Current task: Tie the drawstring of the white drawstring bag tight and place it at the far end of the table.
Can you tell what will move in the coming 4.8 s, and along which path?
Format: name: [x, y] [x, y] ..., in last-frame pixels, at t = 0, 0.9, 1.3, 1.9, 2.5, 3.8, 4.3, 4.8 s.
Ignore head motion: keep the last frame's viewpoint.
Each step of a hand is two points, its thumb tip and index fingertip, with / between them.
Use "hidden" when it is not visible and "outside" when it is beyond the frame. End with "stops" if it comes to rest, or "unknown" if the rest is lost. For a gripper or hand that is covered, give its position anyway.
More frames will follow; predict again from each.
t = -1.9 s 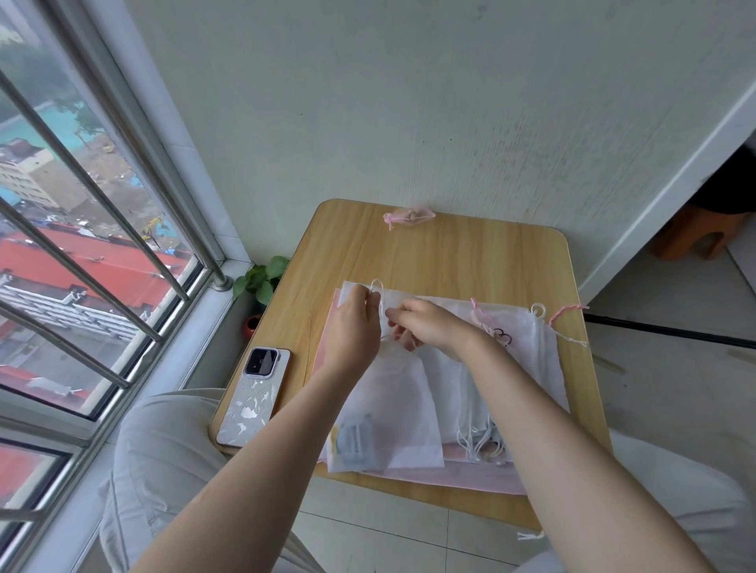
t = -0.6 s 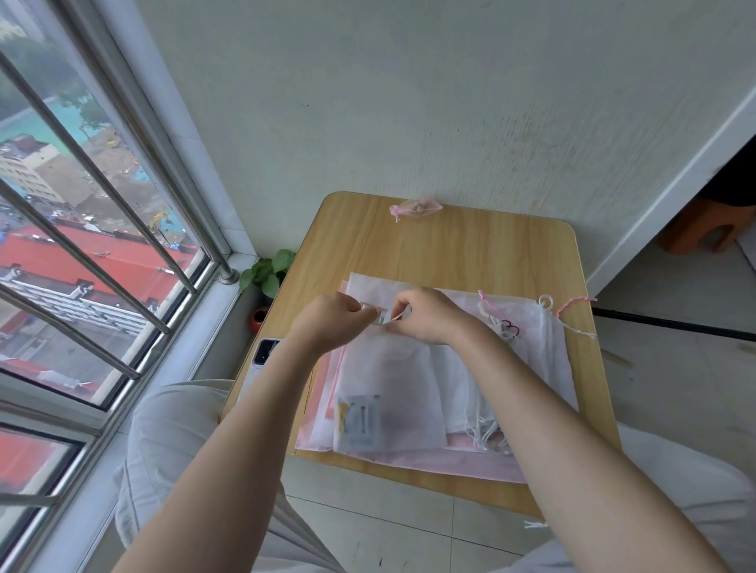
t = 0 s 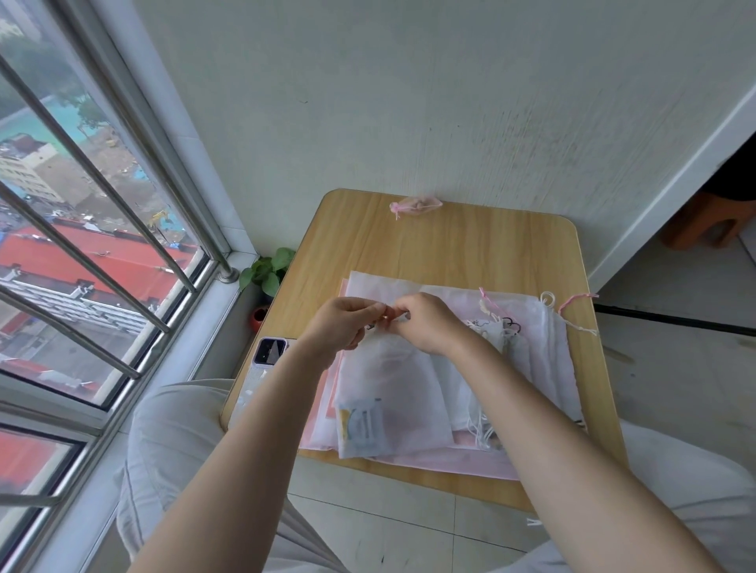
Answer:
white drawstring bag with blue-yellow packet: [391, 393] [403, 397] [405, 395] [416, 405] [415, 401] [391, 374] [408, 380] [418, 376]
left hand: [382, 306]/[390, 314] [383, 308]/[387, 327] [378, 314]/[382, 328] [394, 322]/[393, 329] [399, 328]/[390, 323] [395, 304]/[382, 297] [406, 305]/[393, 310] [391, 298]/[386, 315]
right hand: [382, 322]/[386, 324] [391, 318]/[386, 312] [402, 316]/[404, 316] [401, 333]/[403, 320] [400, 320]/[398, 314] [403, 307]/[395, 316] [405, 310]/[398, 317] [405, 309]/[406, 309]

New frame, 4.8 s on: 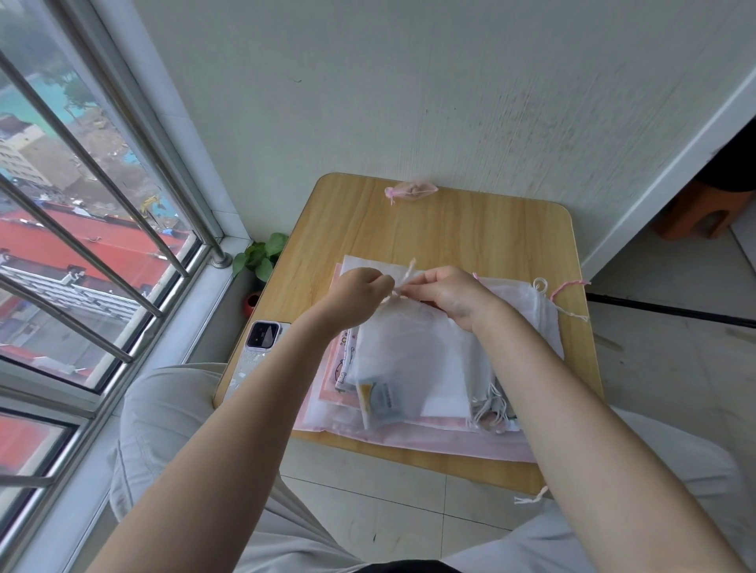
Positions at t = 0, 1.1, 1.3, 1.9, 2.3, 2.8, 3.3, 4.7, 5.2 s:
white drawstring bag with blue-yellow packet: [411, 360] [415, 206] [419, 198] stops
white drawstring bag with pink item: [427, 346] [427, 346] [427, 346] [431, 346] [431, 340] [403, 331] [370, 364] [368, 378] [369, 379]
left hand: [384, 282]/[379, 298] [381, 206]/[379, 215] [388, 238]/[385, 240] [401, 305]/[401, 289] [408, 308]/[408, 283] [387, 294]/[383, 303] [307, 273]/[312, 280] [318, 285]/[308, 318] [332, 265]/[322, 283]
right hand: [398, 293]/[399, 293] [445, 179]/[450, 151] [436, 212]/[437, 221] [459, 308]/[454, 300] [458, 289]/[442, 292] [428, 288]/[436, 283] [362, 290]/[381, 301] [448, 275]/[451, 286] [414, 265]/[419, 273]

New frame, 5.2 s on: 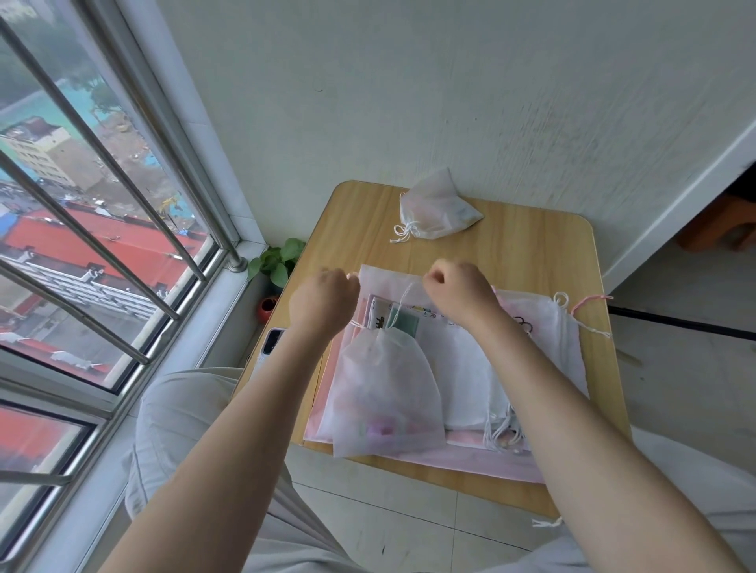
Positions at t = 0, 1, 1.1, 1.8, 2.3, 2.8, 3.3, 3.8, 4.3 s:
left hand: [349, 275]/[338, 292] [407, 304]/[420, 323] [411, 302]/[421, 323] [393, 321]/[398, 312] [392, 316]/[388, 305] [388, 306]/[391, 303] [375, 303]/[378, 311] [356, 299]/[353, 286] [387, 300]/[373, 323]
right hand: [432, 277]/[437, 285] [393, 268]/[390, 275] [397, 268]/[394, 282] [389, 331]/[398, 339] [394, 317]/[388, 317] [400, 312]/[404, 313] [436, 277]/[447, 284] [409, 304]/[416, 317] [414, 316]/[409, 319]

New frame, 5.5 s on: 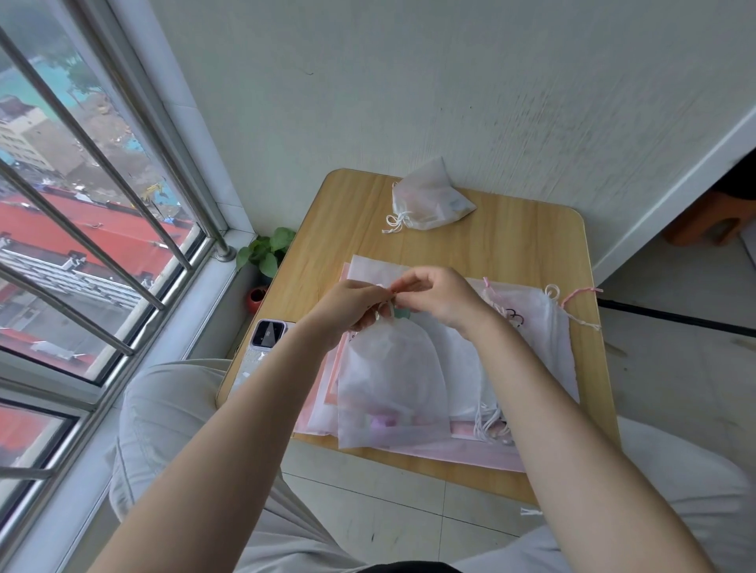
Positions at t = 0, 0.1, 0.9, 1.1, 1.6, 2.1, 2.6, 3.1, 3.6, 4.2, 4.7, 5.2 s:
white drawstring bag with pink item: [392, 385] [394, 387] [397, 386] [396, 384] [395, 380] [393, 379] [393, 369] [411, 308] [415, 197] stops
white drawstring bag with green packet: [457, 367] [457, 367] [457, 367] [457, 367] [457, 367] [457, 367] [457, 367] [457, 367] [432, 336] [428, 358] [393, 378] [366, 388]
left hand: [388, 295]/[391, 314] [389, 296]/[390, 317] [394, 313]/[386, 307] [389, 314]/[386, 305] [392, 316]/[394, 308] [386, 299]/[382, 311] [399, 298]/[385, 291] [401, 250]/[386, 252] [407, 284]/[406, 274] [418, 311]/[419, 300] [382, 306]/[382, 310] [319, 279]/[329, 282]
right hand: [397, 300]/[392, 292] [396, 305]/[396, 300] [391, 309]/[395, 301] [395, 307]/[390, 304] [399, 308]/[395, 312] [400, 307]/[401, 306] [412, 281]/[419, 285] [445, 261]/[446, 268] [438, 271]/[439, 276] [439, 299]/[435, 301] [401, 307]/[401, 307] [399, 287]/[418, 321]

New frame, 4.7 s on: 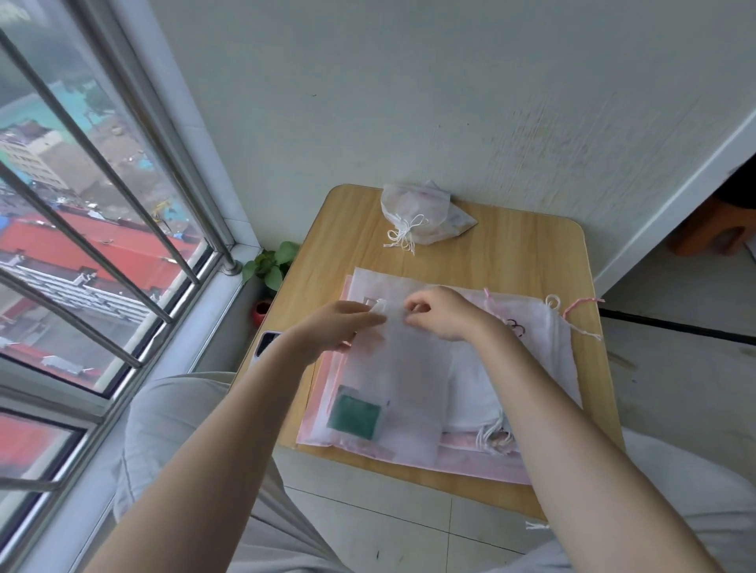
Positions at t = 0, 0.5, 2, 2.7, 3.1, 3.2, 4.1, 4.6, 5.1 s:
white drawstring bag with green packet: [392, 388] [364, 397] [382, 406] [382, 400] [384, 401] [389, 400] [402, 402] stops
left hand: [382, 317]/[383, 321] [321, 291]/[331, 294] [347, 323]/[333, 341] [371, 311]/[345, 340] [376, 298]/[384, 309] [374, 300]/[385, 311] [384, 312]/[388, 319] [384, 325]/[386, 314] [383, 322]/[380, 311]
right hand: [401, 318]/[402, 318] [399, 298]/[418, 332] [395, 334]/[436, 328] [389, 314]/[402, 342] [390, 330]/[389, 334] [390, 315]/[391, 321] [388, 327]/[392, 333] [392, 315]/[382, 310] [384, 328]/[382, 310]

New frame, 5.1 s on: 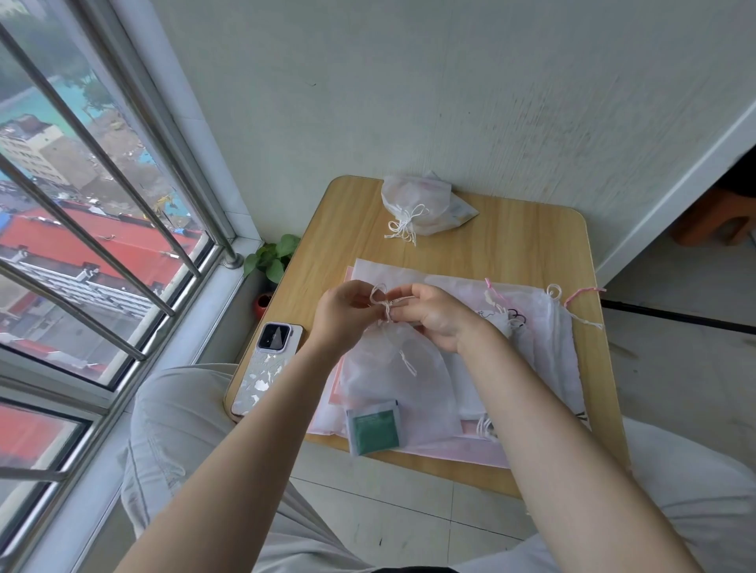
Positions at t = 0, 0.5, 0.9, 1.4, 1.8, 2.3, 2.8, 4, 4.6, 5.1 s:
left hand: [384, 312]/[382, 301] [389, 308]/[388, 305] [381, 305]/[383, 312] [359, 312]/[363, 315] [363, 301]/[353, 312] [386, 296]/[369, 312] [397, 299]/[399, 306] [394, 306]/[392, 310] [402, 314]/[393, 314] [395, 316]/[379, 320]
right hand: [386, 318]/[384, 300] [405, 312]/[400, 306] [422, 278]/[421, 283] [424, 291]/[422, 298] [406, 315]/[403, 320] [408, 310]/[410, 318] [410, 310]/[397, 312] [400, 316]/[405, 305] [398, 316]/[407, 309] [403, 311]/[400, 315]

